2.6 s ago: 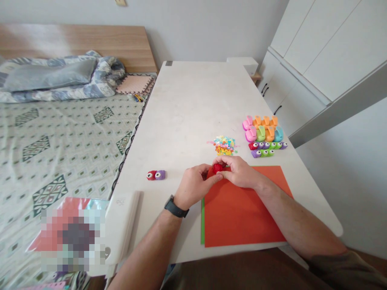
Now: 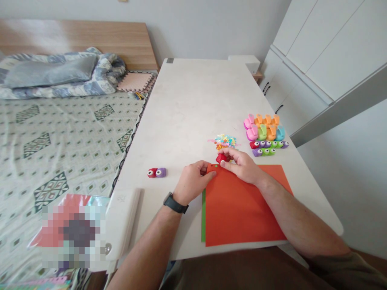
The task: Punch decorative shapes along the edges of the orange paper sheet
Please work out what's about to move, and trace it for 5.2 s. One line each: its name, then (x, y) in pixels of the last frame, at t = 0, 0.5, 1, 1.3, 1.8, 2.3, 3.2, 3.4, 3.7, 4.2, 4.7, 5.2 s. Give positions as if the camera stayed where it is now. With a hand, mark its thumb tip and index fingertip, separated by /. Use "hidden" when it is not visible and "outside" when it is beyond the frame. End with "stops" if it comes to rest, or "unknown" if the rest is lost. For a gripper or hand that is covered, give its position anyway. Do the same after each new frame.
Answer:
red mini craft punch: (221, 159) (230, 151) (231, 151) (231, 151) (232, 149) (232, 149) (234, 147) stops
right hand: (221, 164)/(218, 155) (234, 145)/(225, 148) (231, 148)/(230, 148) (231, 148)/(231, 148) (233, 145)/(232, 148) (233, 145)/(232, 147) (237, 142)/(235, 147) (236, 142)/(235, 147) (234, 144)/(233, 147) (232, 145)/(232, 146) (231, 146)/(232, 146) (236, 144)/(235, 143)

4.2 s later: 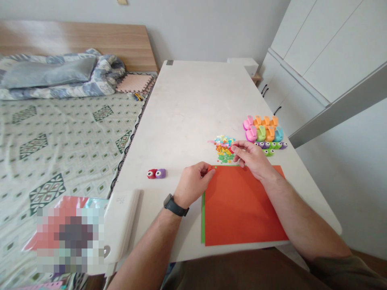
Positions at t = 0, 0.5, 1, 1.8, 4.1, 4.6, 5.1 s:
red mini craft punch: (232, 149) (233, 149) (234, 147) (284, 149) (277, 153) stops
red mini craft punch: (152, 173) (152, 173) (152, 173) (152, 173) hidden (195, 152) (228, 159)
right hand: (232, 146)/(232, 147) (231, 147)/(231, 147) (236, 145)/(234, 144) (288, 145)/(287, 147) (145, 174)/(147, 174) (195, 154)/(199, 149) (229, 166)/(224, 156)

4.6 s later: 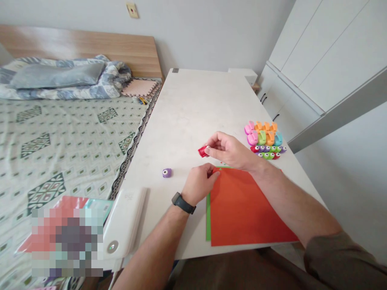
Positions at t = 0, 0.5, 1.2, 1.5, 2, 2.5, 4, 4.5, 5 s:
red mini craft punch: (204, 151) (232, 160) (229, 165) (229, 163) (230, 165) (228, 169) stops
left hand: (218, 172)/(216, 178) (220, 172)/(220, 175) (222, 171)/(221, 174) (222, 171)/(221, 174) (222, 170)/(221, 174) (222, 170)/(221, 173) (223, 169)/(221, 173) (223, 169)/(221, 173) (231, 175)/(223, 176)
right hand: (205, 152)/(208, 148) (233, 166)/(228, 157) (231, 171)/(226, 161) (231, 169)/(226, 159) (232, 171)/(226, 160) (230, 175)/(223, 163) (228, 175)/(223, 167) (226, 175)/(224, 169) (228, 174)/(225, 171)

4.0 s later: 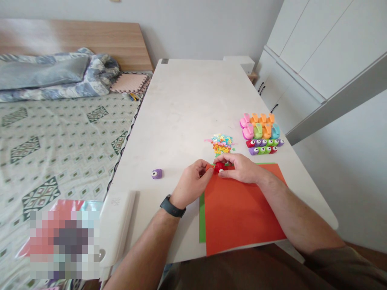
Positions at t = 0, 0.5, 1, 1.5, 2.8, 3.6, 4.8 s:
left hand: (214, 169)/(213, 172) (214, 169)/(212, 172) (222, 175)/(215, 175) (221, 174)/(214, 175) (218, 172)/(211, 178) (216, 172)/(208, 181) (216, 172)/(209, 180)

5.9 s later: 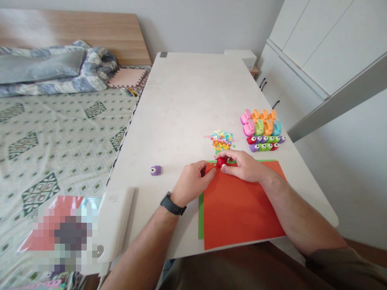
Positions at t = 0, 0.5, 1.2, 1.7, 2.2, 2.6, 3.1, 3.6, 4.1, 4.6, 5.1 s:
left hand: (216, 169)/(209, 178) (216, 169)/(210, 177) (216, 169)/(207, 178) (216, 169)/(207, 178) (216, 169)/(209, 178) (216, 169)/(210, 177) (216, 169)/(210, 177) (216, 169)/(208, 179) (216, 169)/(211, 178) (225, 173)/(219, 169) (225, 173)/(216, 172)

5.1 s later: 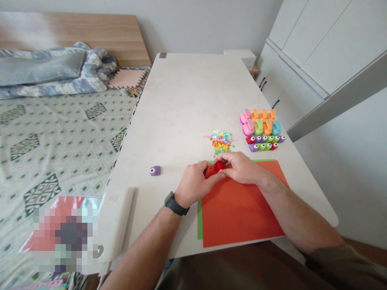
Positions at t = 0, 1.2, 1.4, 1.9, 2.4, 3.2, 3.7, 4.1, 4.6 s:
red mini craft punch: (220, 166) (220, 162) (220, 161) (220, 161) (220, 160) (218, 159) (218, 159) (218, 155) (227, 150)
left hand: (223, 173)/(215, 172) (222, 172)/(213, 171) (218, 169)/(207, 177) (216, 168)/(207, 177) (215, 168)/(207, 177) (215, 168)/(208, 177) (214, 168)/(209, 175) (215, 168)/(208, 177) (215, 168)/(212, 172)
right hand: (220, 173)/(217, 169) (221, 169)/(214, 160) (221, 168)/(215, 160) (220, 166)/(216, 161) (220, 165)/(216, 160) (219, 164)/(214, 159) (218, 161)/(214, 158) (218, 158)/(214, 153) (228, 152)/(222, 149)

